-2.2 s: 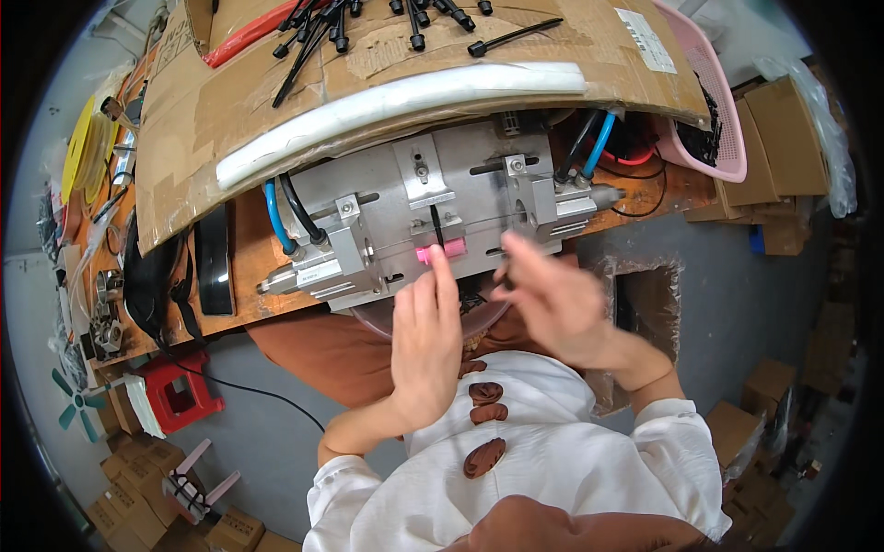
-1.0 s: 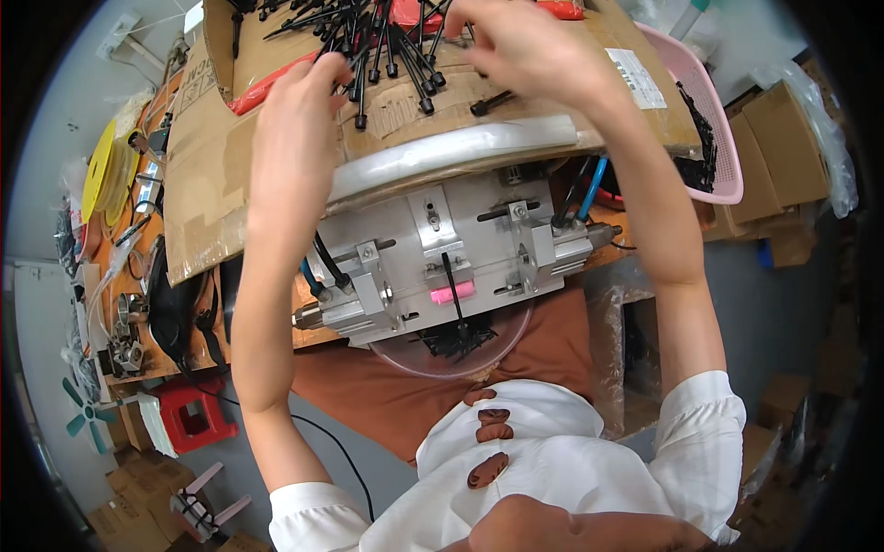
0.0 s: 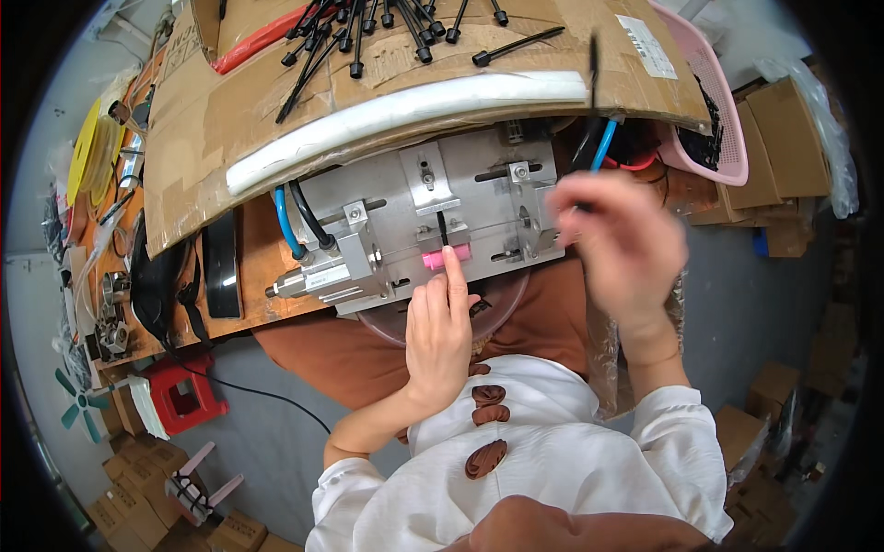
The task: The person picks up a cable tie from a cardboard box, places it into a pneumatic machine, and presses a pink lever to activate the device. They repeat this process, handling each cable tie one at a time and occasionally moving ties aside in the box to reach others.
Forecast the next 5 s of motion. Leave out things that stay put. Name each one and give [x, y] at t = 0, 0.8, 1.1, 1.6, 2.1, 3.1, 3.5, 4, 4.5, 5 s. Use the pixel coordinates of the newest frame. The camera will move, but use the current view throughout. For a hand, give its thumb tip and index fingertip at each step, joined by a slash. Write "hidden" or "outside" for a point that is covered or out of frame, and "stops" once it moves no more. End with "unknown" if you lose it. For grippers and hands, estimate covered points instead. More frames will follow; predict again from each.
black cable tie: [594, 97] [449, 251] hidden hidden hidden hidden hidden hidden hidden hidden
black cable tie: [359, 39] [366, 160] [444, 241] [459, 250] hidden hidden hidden hidden hidden hidden
black cable tie: hidden hidden hidden [503, 227] [445, 238] hidden hidden hidden hidden hidden
black cable tie: hidden [382, 32] [382, 32] [382, 32] [362, 20] [457, 245] hidden hidden hidden hidden
black cable tie: [518, 46] [518, 46] [518, 46] [518, 46] [518, 46] [493, 245] [448, 238] hidden hidden hidden
black cable tie: hidden hidden hidden hidden hidden [387, 27] [352, 67] [447, 235] [459, 276] hidden
black cable tie: hidden hidden hidden hidden hidden [418, 29] [418, 29] [452, 160] [471, 251] [453, 230]
left hand: [468, 296]/[451, 244] [374, 250]/[382, 218] [458, 311]/[456, 260] [416, 185]/[421, 112] [332, 70]/[343, 56] [402, 189]/[417, 116] [362, 137]/[378, 88] [447, 313]/[453, 254] [369, 83]/[386, 37] [348, 139]/[363, 101]
right hand: [552, 223]/[564, 174] [497, 198]/[473, 143] outside [510, 291]/[509, 239] [470, 303]/[455, 252] [500, 302]/[494, 263] [466, 305]/[455, 247] [445, 10]/[447, 15] [481, 312]/[474, 263] [478, 274]/[449, 224]

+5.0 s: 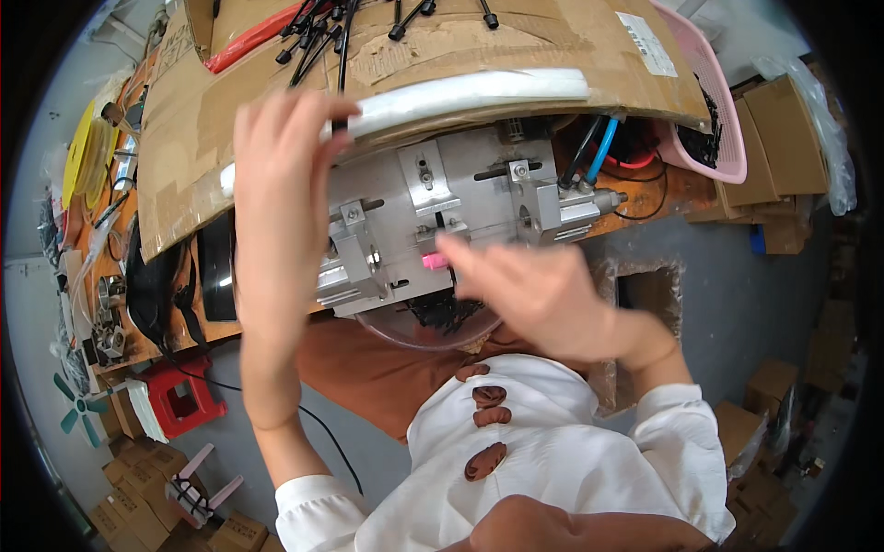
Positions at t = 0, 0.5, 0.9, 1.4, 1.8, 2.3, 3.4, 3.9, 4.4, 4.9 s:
black cable tie: [344, 62] [435, 238] [450, 256] hidden hidden hidden hidden hidden hidden hidden
black cable tie: [412, 17] [465, 156] [492, 244] [434, 241] hidden hidden hidden hidden hidden hidden
black cable tie: hidden [330, 33] [330, 33] [324, 50] [436, 242] [442, 255] hidden hidden hidden hidden
black cable tie: hidden hidden hidden hidden hidden hidden [364, 120] [435, 238] [436, 237] hidden
black cable tie: hidden hidden hidden hidden hidden hidden hidden hidden [581, 178] [496, 245]
left hand: [332, 147]/[346, 107] [446, 315]/[444, 256] [396, 234]/[403, 166] [337, 112]/[350, 62] [445, 319]/[444, 259] [402, 234]/[401, 174] [383, 138]/[353, 118] [452, 312]/[444, 258] [454, 303]/[442, 253] [447, 281]/[428, 216]
right hand: [471, 279]/[439, 229] outside [491, 307]/[492, 274] [457, 309]/[442, 259] outside outside outside [651, 10]/outside [561, 268]/[571, 236] [500, 308]/[501, 261]

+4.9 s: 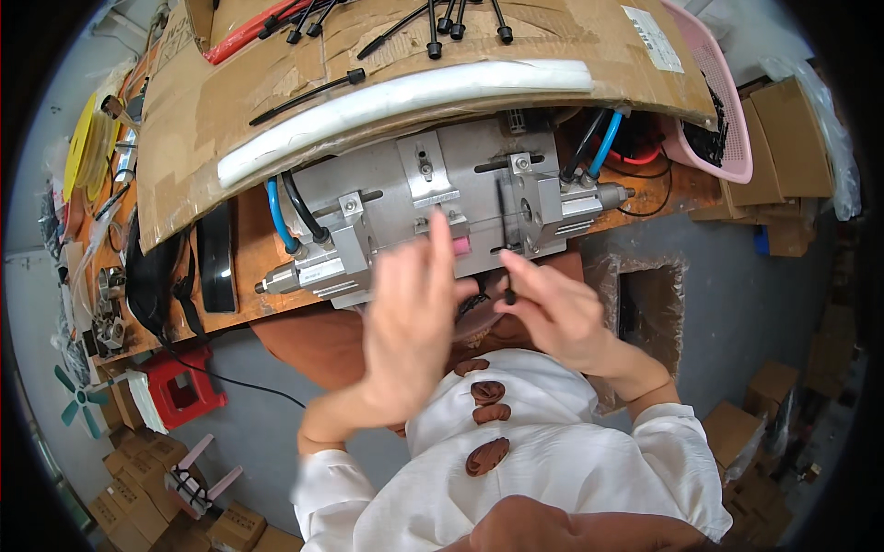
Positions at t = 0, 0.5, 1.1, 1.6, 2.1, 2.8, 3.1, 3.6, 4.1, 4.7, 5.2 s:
black cable tie: [504, 237] [449, 229] hidden hidden hidden hidden hidden hidden hidden hidden hidden
black cable tie: [307, 95] [327, 70] [450, 226] hidden hidden hidden hidden hidden hidden hidden hidden
black cable tie: [432, 26] [432, 26] [511, 13] [452, 243] [454, 265] hidden hidden hidden hidden hidden hidden
black cable tie: hidden hidden hidden hidden [355, 170] [441, 227] [453, 250] hidden hidden hidden hidden
black cable tie: hidden hidden hidden hidden [268, 117] [268, 117] [265, 136] [247, 112] [445, 224] hidden hidden
black cable tie: hidden hidden hidden hidden hidden [624, 44] [468, 244] [448, 252] hidden hidden hidden
black cable tie: hidden hidden hidden hidden hidden hidden hidden hidden hidden [445, 231] [462, 274]
black cable tie: hidden hidden hidden hidden hidden hidden hidden hidden [337, 14] [333, 30] [354, 168]
left hand: [453, 271]/[437, 205] [361, 136]/[351, 115] [450, 305]/[455, 242] [285, 25]/[295, 3] [361, 253]/[365, 213] [442, 306]/[449, 244] [244, 151]/[253, 139] [257, 203]/[253, 138] [466, 293]/[454, 238] [329, 43]/[340, 20] [377, 271]/[365, 183]
right hand: [505, 301]/[508, 253] [465, 298]/[448, 240] [520, 14]/[502, 4] [477, 303]/[464, 262] [499, 88]/[488, 53] [608, 118]/[607, 93] [476, 304]/[475, 254] [499, 155]/[470, 102] [550, 15]/outside [456, 298]/[451, 255] outside

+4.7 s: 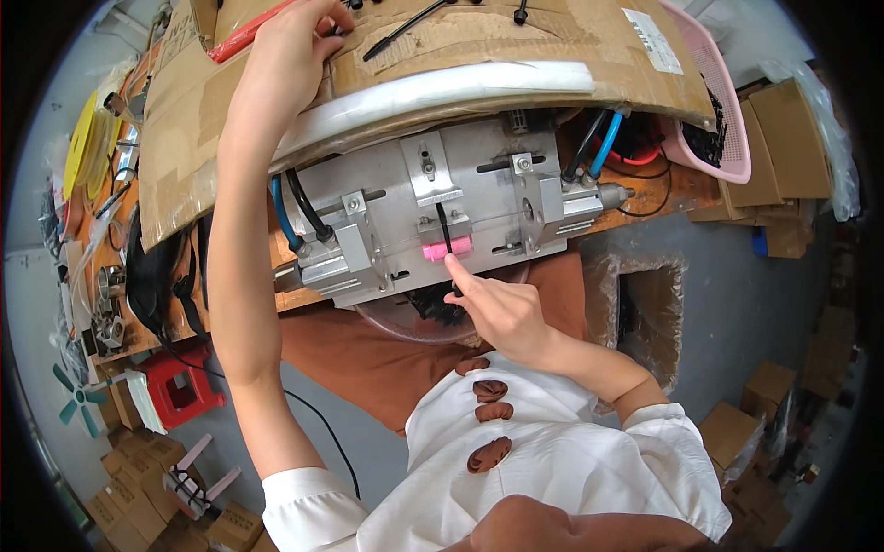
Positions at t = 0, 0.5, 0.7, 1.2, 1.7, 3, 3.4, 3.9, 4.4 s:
black cable tie: [446, 232] [464, 274] hidden hidden hidden hidden hidden hidden hidden
black cable tie: [336, 30] [357, 168] [444, 238] [459, 241] hidden hidden hidden hidden hidden
black cable tie: [406, 28] [415, 25] [447, 92] [513, 277] [453, 227] hidden hidden hidden hidden
black cable tie: hidden [355, 31] [355, 31] [355, 31] [319, 40] [449, 229] hidden hidden hidden
black cable tie: hidden hidden hidden hidden outside [498, 235] [451, 233] hidden hidden
black cable tie: hidden hidden hidden hidden hidden hidden outside outside [438, 229]
black cable tie: hidden hidden hidden [536, 8] [536, 8] [536, 8] [536, 8] outside [595, 13]
left hand: [330, 43]/[342, 21] [378, 272]/[368, 183] [454, 310]/[456, 257] [398, 214]/[408, 142] [330, 117]/[333, 92] [451, 304]/[441, 241] [420, 301]/[399, 234] [378, 10]/outside [446, 310]/[447, 250]
right hand: [458, 299]/[452, 255] outside outside [506, 286]/[511, 253] [468, 296]/[458, 243] [498, 299]/[506, 248] [460, 302]/[451, 248] [530, 10]/outside [609, 49]/[596, 28]

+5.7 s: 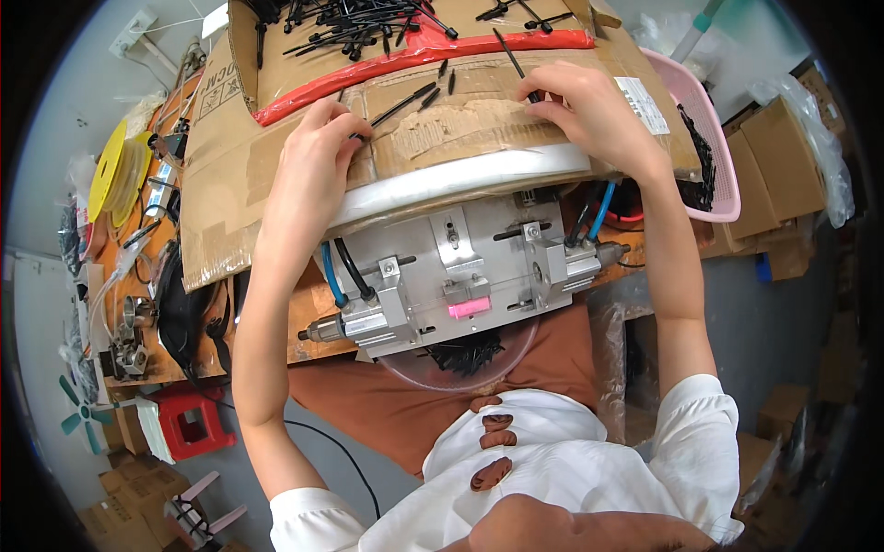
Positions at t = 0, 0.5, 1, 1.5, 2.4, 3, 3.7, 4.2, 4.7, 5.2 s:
black cable tie: [514, 62] [575, 72] [587, 95] [627, 134] [470, 297] hidden hidden hidden hidden hidden
black cable tie: [396, 108] [399, 105] [382, 160] [463, 285] hidden hidden hidden hidden hidden hidden
bunch of short black plastic scraps: [439, 83] [445, 90] [454, 134] [454, 134] [454, 134] [429, 142] [403, 151] hidden hidden hidden
small bunch of black cable ties: [525, 14] [525, 14] [525, 14] [525, 14] [525, 14] [525, 14] [525, 14] [525, 14] [525, 14] [434, 112]
left hand: [351, 141]/[361, 126] [362, 121]/[362, 103] [348, 209]/[353, 177] [470, 349]/[470, 302] [451, 377]/[438, 332] [498, 383]/[485, 366] [499, 380]/[498, 370] [497, 382]/[493, 370] [497, 378]/[499, 371] [504, 379]/[501, 370]
right hand: [530, 106]/[524, 92] [572, 120]/[572, 104] [575, 137]/[578, 119] [614, 171]/[615, 145] [485, 352]/[473, 309] [391, 130]/[404, 104] [406, 156]/[398, 138] [653, 132]/[640, 124] [568, 21]/[542, 4] [453, 98]/[438, 91]

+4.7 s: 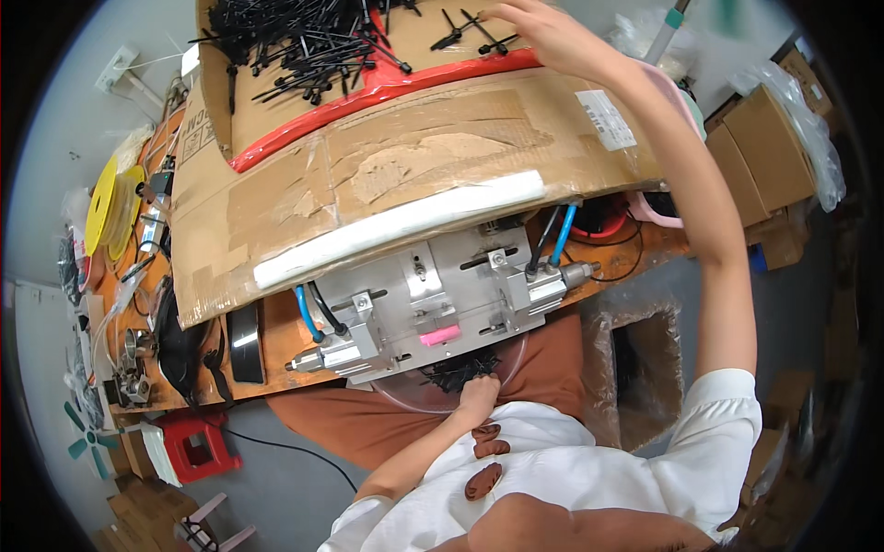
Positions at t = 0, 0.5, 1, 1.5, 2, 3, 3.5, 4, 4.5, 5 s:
small bunch of black cable ties: [472, 32] [391, 149] [423, 159] [423, 159] [423, 159] hidden hidden hidden hidden hidden
large bunch of black cable ties: [320, 69] [320, 69] [321, 71] [367, 120] [337, 141] stops
black cable tie: hidden hidden hidden hidden hidden [268, 128] [421, 320] [436, 312] hidden hidden
black cable tie: hidden hidden hidden hidden hidden hidden hidden [593, 149] [442, 324] [437, 335]
black cable tie: hidden hidden hidden hidden hidden hidden [367, 199] [367, 199] [381, 176] [379, 228]
left hand: [486, 392]/[488, 385] [493, 393]/[489, 385] [475, 383]/[483, 364] [313, 240]/[316, 225] [294, 179]/[297, 166] [249, 173]/[256, 159] [439, 384]/[426, 341] [445, 373]/[441, 326] [367, 147]/[365, 136] [398, 222]/[368, 212]
right hand: [527, 36]/[499, 21] [413, 130]/[398, 125] [337, 55]/[339, 48] [418, 99]/[421, 91] [471, 114]/[470, 102] [389, 138]/[381, 128] [445, 81]/[451, 58] [611, 196]/[597, 168] [462, 374]/[447, 337] [456, 351]/[438, 310]

